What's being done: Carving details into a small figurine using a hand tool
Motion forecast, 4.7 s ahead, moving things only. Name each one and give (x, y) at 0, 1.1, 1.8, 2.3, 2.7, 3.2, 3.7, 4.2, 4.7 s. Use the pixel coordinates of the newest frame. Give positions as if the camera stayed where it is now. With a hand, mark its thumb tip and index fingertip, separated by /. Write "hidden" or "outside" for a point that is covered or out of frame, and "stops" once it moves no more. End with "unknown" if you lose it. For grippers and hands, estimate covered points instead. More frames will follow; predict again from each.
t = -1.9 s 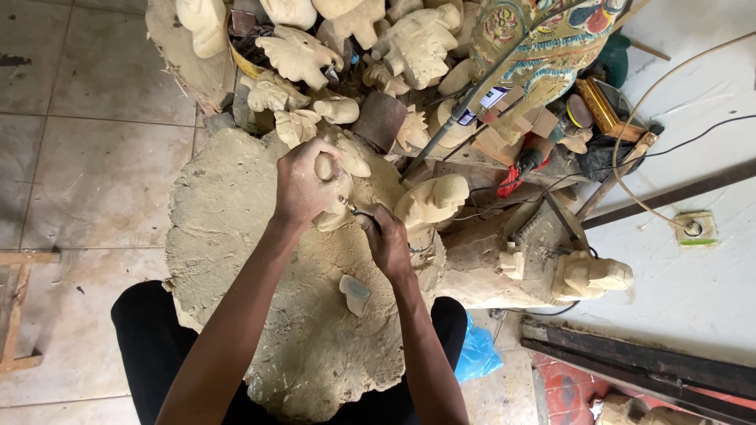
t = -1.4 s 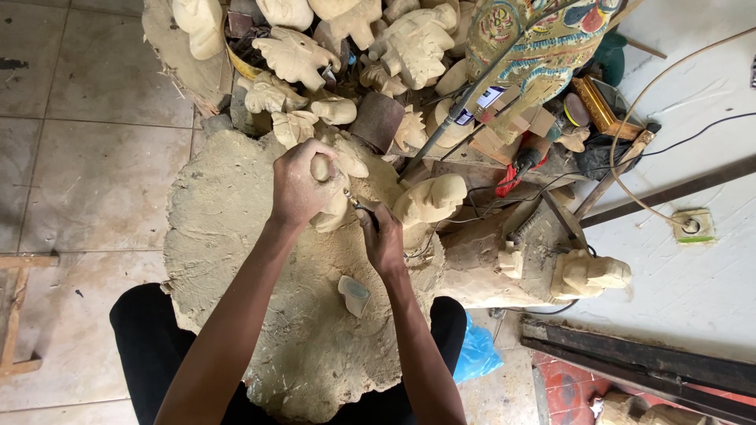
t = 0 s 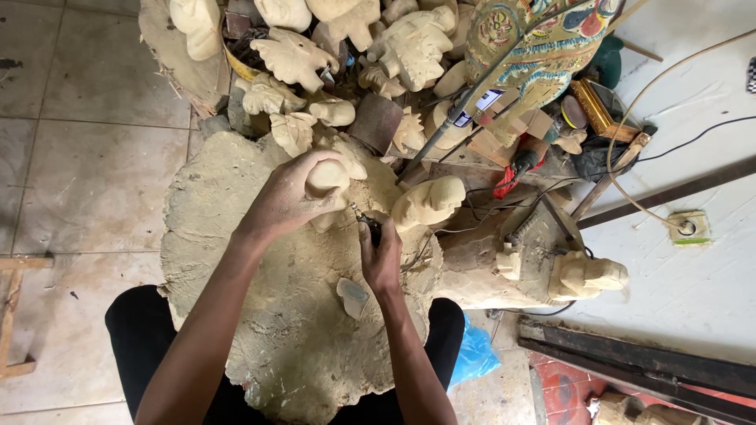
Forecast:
left hand: (340, 198)/(342, 163) (355, 180)/(351, 152) (359, 181)/(352, 154) stops
right hand: (361, 224)/(365, 217) (357, 211)/(354, 209) (361, 218)/(363, 222) (362, 215)/(365, 216) (367, 210)/(368, 213) (363, 213)/(365, 211) (357, 222)/(357, 217) (366, 212)/(365, 210) (371, 212)/(373, 223)

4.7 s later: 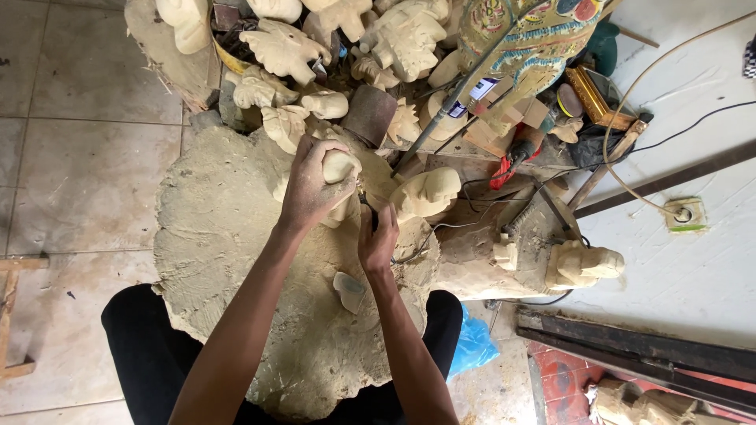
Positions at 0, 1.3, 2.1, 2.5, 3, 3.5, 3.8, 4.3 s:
right hand: (366, 206)/(368, 218) (356, 217)/(354, 210) (369, 211)/(368, 211) (360, 208)/(365, 218) (359, 211)/(358, 209) (364, 208)/(369, 217) (362, 211)/(364, 216) (359, 213)/(358, 220)

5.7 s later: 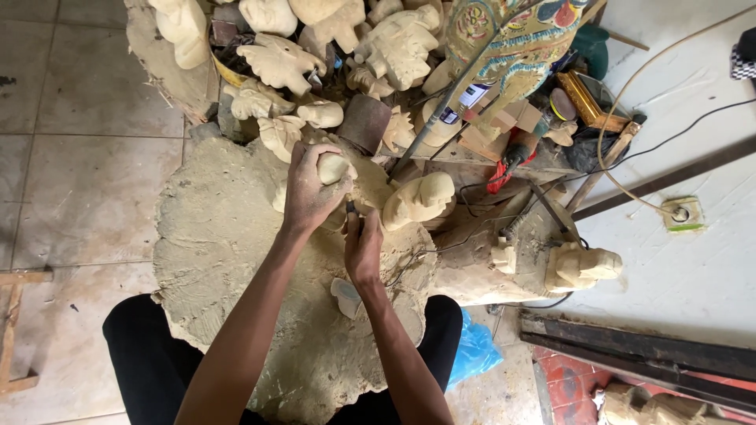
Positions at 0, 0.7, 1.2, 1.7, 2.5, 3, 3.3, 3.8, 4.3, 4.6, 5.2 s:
black corded rotary carving tool: (357, 218) (372, 217) (368, 218) (368, 220) (360, 227) (362, 226) (360, 226) (361, 223) (371, 215) stops
right hand: (352, 211)/(350, 208) (371, 215)/(373, 210) (364, 215)/(367, 209) (361, 216)/(363, 210) (354, 220)/(357, 217) (353, 218)/(356, 216) (353, 217)/(354, 215) (351, 213)/(354, 210) (366, 209)/(367, 204) stops

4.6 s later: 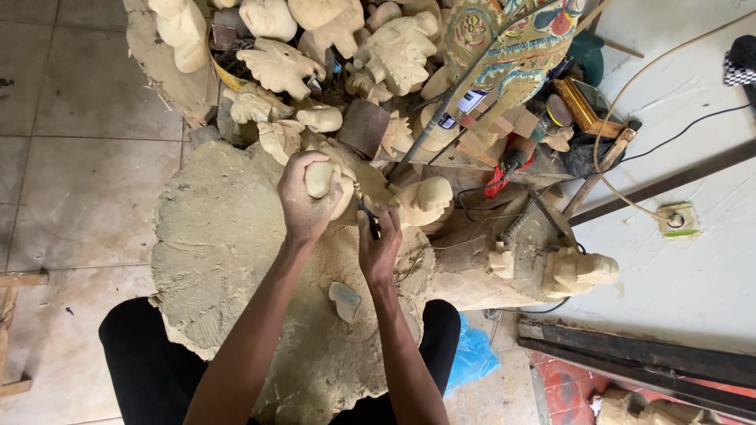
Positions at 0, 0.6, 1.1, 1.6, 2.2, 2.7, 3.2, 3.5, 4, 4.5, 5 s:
black corded rotary carving tool: (369, 217) (369, 219) (367, 216) (360, 224) (361, 222) (359, 220) (354, 223) stops
left hand: (337, 176)/(328, 160) (339, 177)/(330, 160) (342, 181)/(332, 162) (337, 178)/(326, 161) (336, 176)/(325, 158) (334, 175)/(325, 158) (322, 171)/(312, 152) (325, 170)/(315, 152) (326, 167)/(314, 150) (328, 171)/(317, 153) (331, 172)/(320, 154)
right hand: (363, 211)/(367, 207) (363, 211)/(365, 206) (356, 212)/(361, 209) (350, 217)/(351, 217) (351, 215)/(353, 217) (349, 215)/(353, 217) (342, 216)/(346, 216) (341, 214)/(347, 220) (344, 216)/(345, 213) stops

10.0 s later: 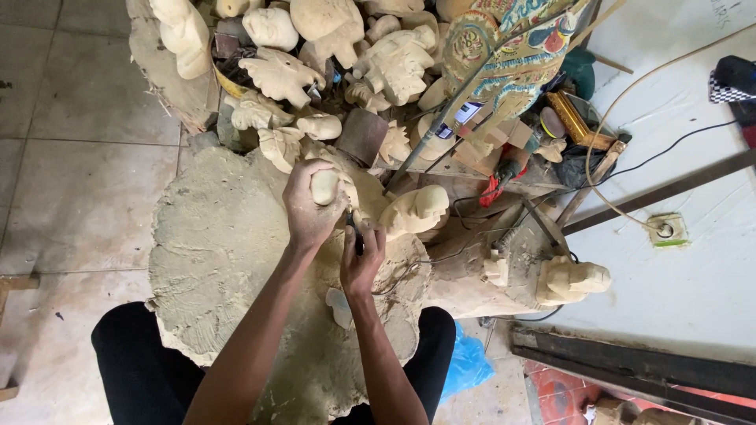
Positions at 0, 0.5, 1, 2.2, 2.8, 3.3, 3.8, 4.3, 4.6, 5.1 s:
pale carved wooden figurine: (326, 188) (316, 184) (320, 183) (340, 191) stops
black corded rotary carving tool: (356, 235) (351, 233) (354, 233) (360, 230) (361, 233) (361, 231) (360, 232) (358, 234) (364, 232) (369, 227)
left hand: (341, 183)/(331, 167) (328, 178)/(317, 160) (338, 179)/(329, 160) (353, 191)/(357, 177) (355, 186)/(358, 172) (354, 186)/(358, 171) (356, 187)/(359, 172) (355, 187)/(359, 171) (356, 189)/(358, 174) (357, 196)/(361, 180)
right hand: (348, 227)/(352, 225) (346, 225)/(347, 219) (350, 229)/(355, 218) (353, 223)/(356, 226) (354, 226)/(355, 227) (355, 223)/(356, 222) (355, 226)/(356, 225) (352, 227)/(353, 223) (358, 223)/(358, 217) (363, 220)/(364, 219)

